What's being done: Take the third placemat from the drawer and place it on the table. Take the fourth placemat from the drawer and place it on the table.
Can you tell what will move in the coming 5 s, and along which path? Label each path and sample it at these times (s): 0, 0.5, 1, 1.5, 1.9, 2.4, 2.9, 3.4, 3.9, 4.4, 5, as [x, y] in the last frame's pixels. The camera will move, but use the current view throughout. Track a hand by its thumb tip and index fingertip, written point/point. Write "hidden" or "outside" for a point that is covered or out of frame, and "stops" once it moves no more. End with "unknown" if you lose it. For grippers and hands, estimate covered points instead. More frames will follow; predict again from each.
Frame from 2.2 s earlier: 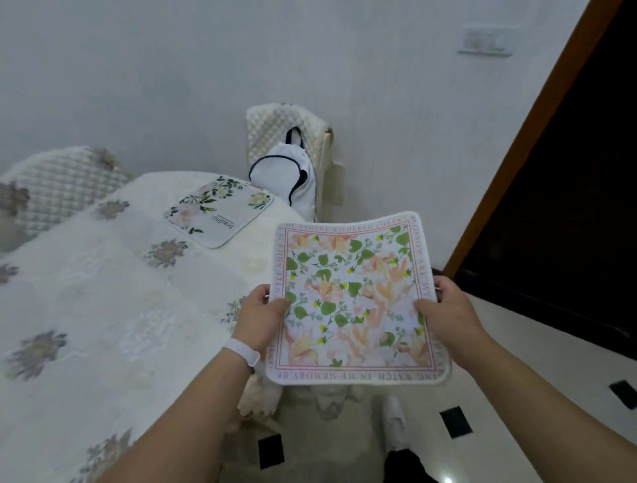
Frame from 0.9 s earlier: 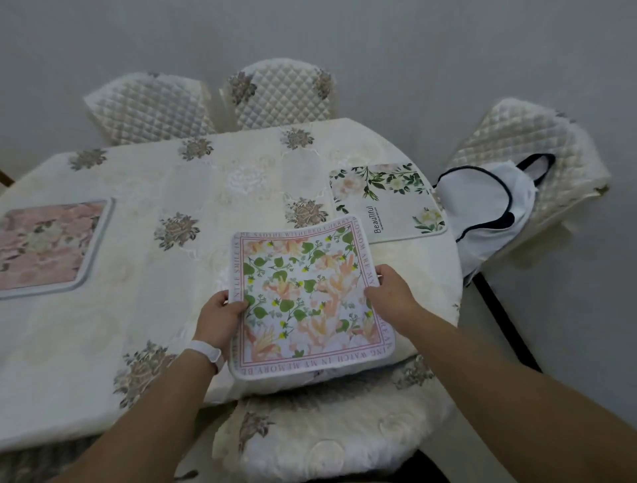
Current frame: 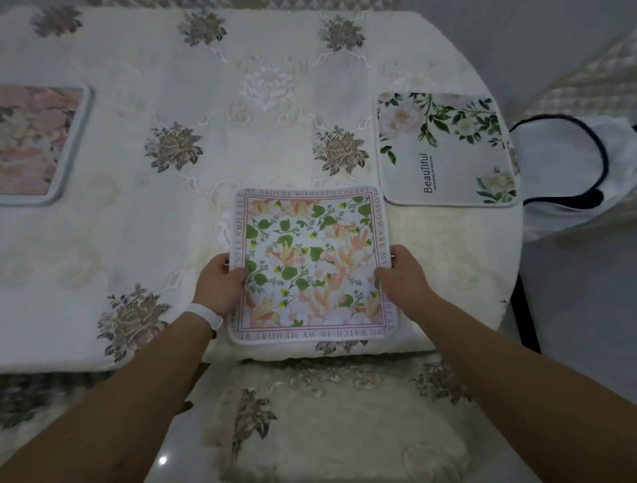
placemat with peach lilies, green leaves and lettered border: [312, 263] [316, 262] [318, 265] [318, 265] [318, 262] [316, 259] [316, 259] [321, 257] [317, 254] [312, 233] [312, 233]
left hand: [243, 267]/[244, 257] [257, 273]/[251, 246] [307, 241]/[306, 214] [299, 211]/[292, 182] [282, 237]/[267, 204] [304, 304]/[299, 268] [306, 292]/[298, 255] [294, 246]/[282, 213] [269, 286]/[249, 251] [252, 340]/[243, 315] outside/[119, 446]
right hand: [380, 271]/[379, 257] [372, 268]/[383, 243] [315, 250]/[323, 218] [319, 206]/[327, 177] [351, 228]/[367, 196] [334, 305]/[343, 268] [325, 309]/[323, 272] [332, 243]/[344, 210] [357, 278]/[379, 244] [371, 326]/[379, 319] [242, 407]/[231, 359]

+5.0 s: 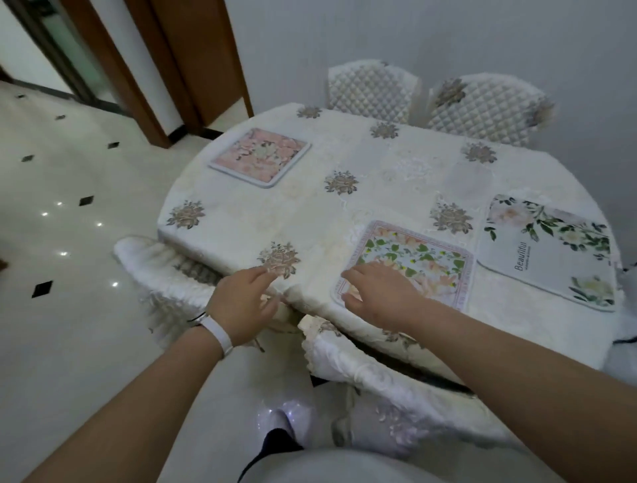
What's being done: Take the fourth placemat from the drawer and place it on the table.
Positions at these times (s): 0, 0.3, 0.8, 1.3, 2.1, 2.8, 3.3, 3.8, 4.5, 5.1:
left hand: [274, 299]/[272, 284] [187, 311]/[189, 295] outside outside outside [7, 137]/[21, 135] [55, 117]/[69, 117] [113, 87]/[124, 87] [188, 77]/[201, 80] [215, 77]/[231, 84]
right hand: [343, 291]/[343, 272] [249, 285]/[251, 268] [45, 309]/[66, 293] outside [12, 175]/[25, 167] [49, 133]/[66, 128] [85, 118]/[101, 115] [145, 90]/[159, 89] [205, 88]/[219, 90] [208, 88]/[221, 93]

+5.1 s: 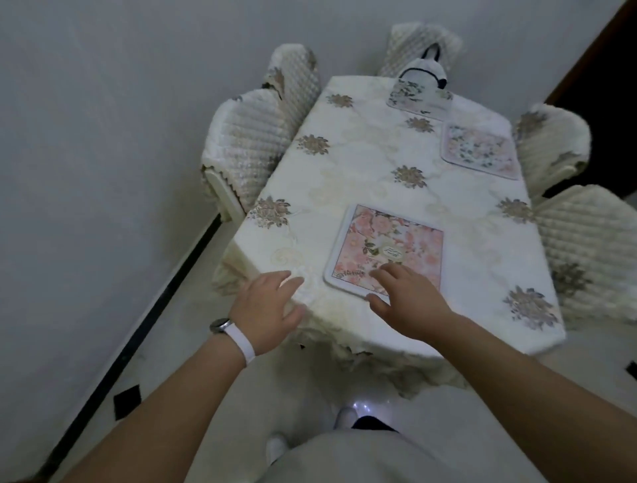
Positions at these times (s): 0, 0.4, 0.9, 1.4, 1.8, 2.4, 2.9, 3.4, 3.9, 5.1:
pink rose placemat with white border: [388, 253] [388, 253] [388, 253] [393, 258] [388, 256] [378, 254] [335, 247] [255, 216] [140, 199] [244, 109]
left hand: [301, 307]/[298, 283] [335, 292]/[335, 276] [354, 249]/[348, 242] [351, 242]/[343, 234] [347, 238]/[342, 230] [336, 240]/[335, 238] [289, 240]/[288, 237] [191, 214]/[190, 209] [57, 209]/[53, 204] [194, 88]/[193, 85]
right hand: [369, 294]/[370, 270] [403, 293]/[407, 276] [422, 263]/[426, 255] [440, 261]/[445, 257] [439, 259]/[450, 256] [427, 261]/[429, 253] [383, 248]/[385, 237] [301, 213]/[305, 203] [182, 185]/[183, 171] [271, 107]/[278, 102]

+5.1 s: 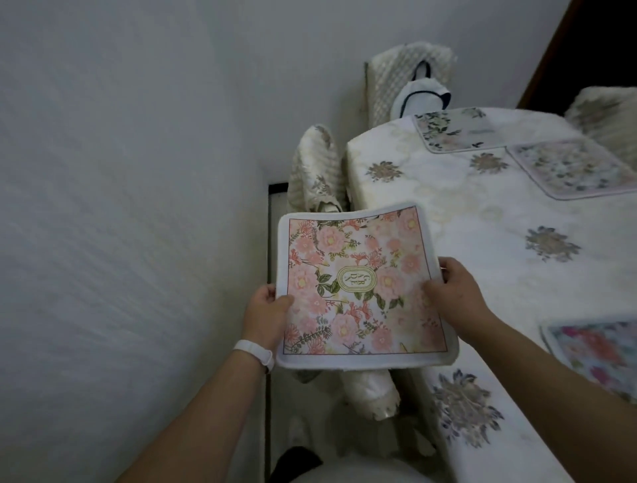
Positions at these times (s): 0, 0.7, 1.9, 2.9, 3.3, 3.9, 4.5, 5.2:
pink rose placemat with white border: [358, 282] [396, 241] [418, 215] [413, 176] [419, 187] [419, 187] [410, 178] [412, 185]
left hand: [290, 296]/[289, 293] [347, 214]/[349, 214] [381, 182]/[384, 180] [379, 172]/[383, 169] [394, 161]/[397, 162] [404, 162]/[405, 161] [389, 155]/[392, 152] [403, 172]/[418, 170]
right hand: [426, 279]/[425, 263] [443, 269]/[453, 261] [443, 251]/[456, 249] [396, 195]/[408, 198] [407, 208]/[416, 208] [422, 207]/[431, 208] [421, 198]/[430, 198] [411, 193]/[431, 193]

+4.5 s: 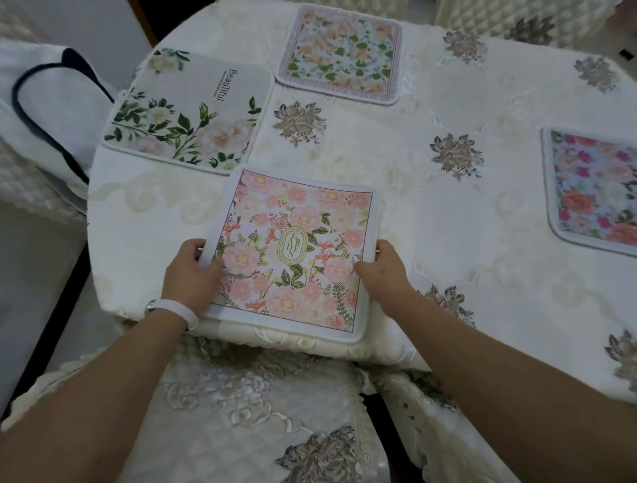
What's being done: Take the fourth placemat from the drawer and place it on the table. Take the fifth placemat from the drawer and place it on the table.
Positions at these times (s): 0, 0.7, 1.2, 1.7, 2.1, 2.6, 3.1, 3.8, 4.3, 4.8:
left hand: [219, 256]/[209, 244] [276, 252]/[271, 222] [306, 195]/[303, 169] [279, 210]/[265, 178] [284, 255]/[270, 223] [281, 310]/[276, 269] [240, 310]/[219, 265] [299, 306]/[308, 279] [426, 334]/[417, 301] [604, 348]/[574, 305]
right hand: [356, 259]/[364, 246] [329, 265]/[336, 233] [301, 211]/[307, 178] [342, 214]/[360, 184] [314, 270]/[326, 236] [299, 325]/[299, 284] [369, 309]/[381, 270] [413, 323]/[416, 298] [517, 358]/[516, 327] outside

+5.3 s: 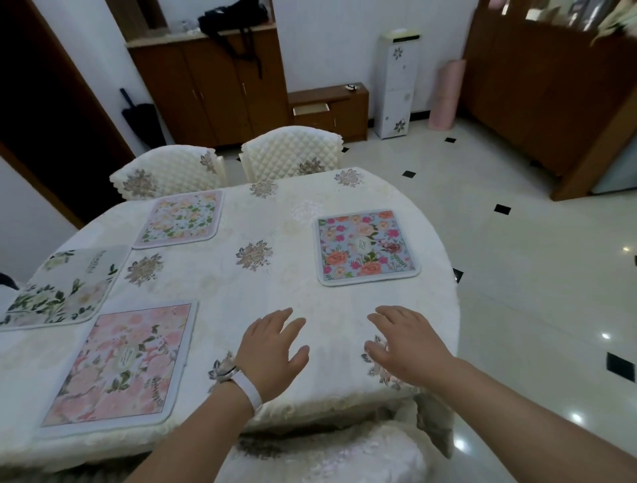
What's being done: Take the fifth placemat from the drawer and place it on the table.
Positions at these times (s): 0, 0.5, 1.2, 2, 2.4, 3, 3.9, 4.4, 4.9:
left hand: [304, 349]/[299, 326] [339, 335]/[336, 311] [546, 292]/[525, 274] [570, 232]/[547, 224] [489, 178]/[475, 176] [397, 199]/[382, 202] [381, 250]/[373, 268] [383, 257]/[376, 276] [378, 244]/[372, 248]
right hand: [368, 339]/[367, 312] [399, 322]/[402, 297] [611, 283]/[597, 268] [634, 224]/[619, 218] [534, 162]/[524, 162] [417, 183]/[406, 180] [372, 205]/[360, 208] [368, 207]/[353, 207] [378, 198]/[376, 196]

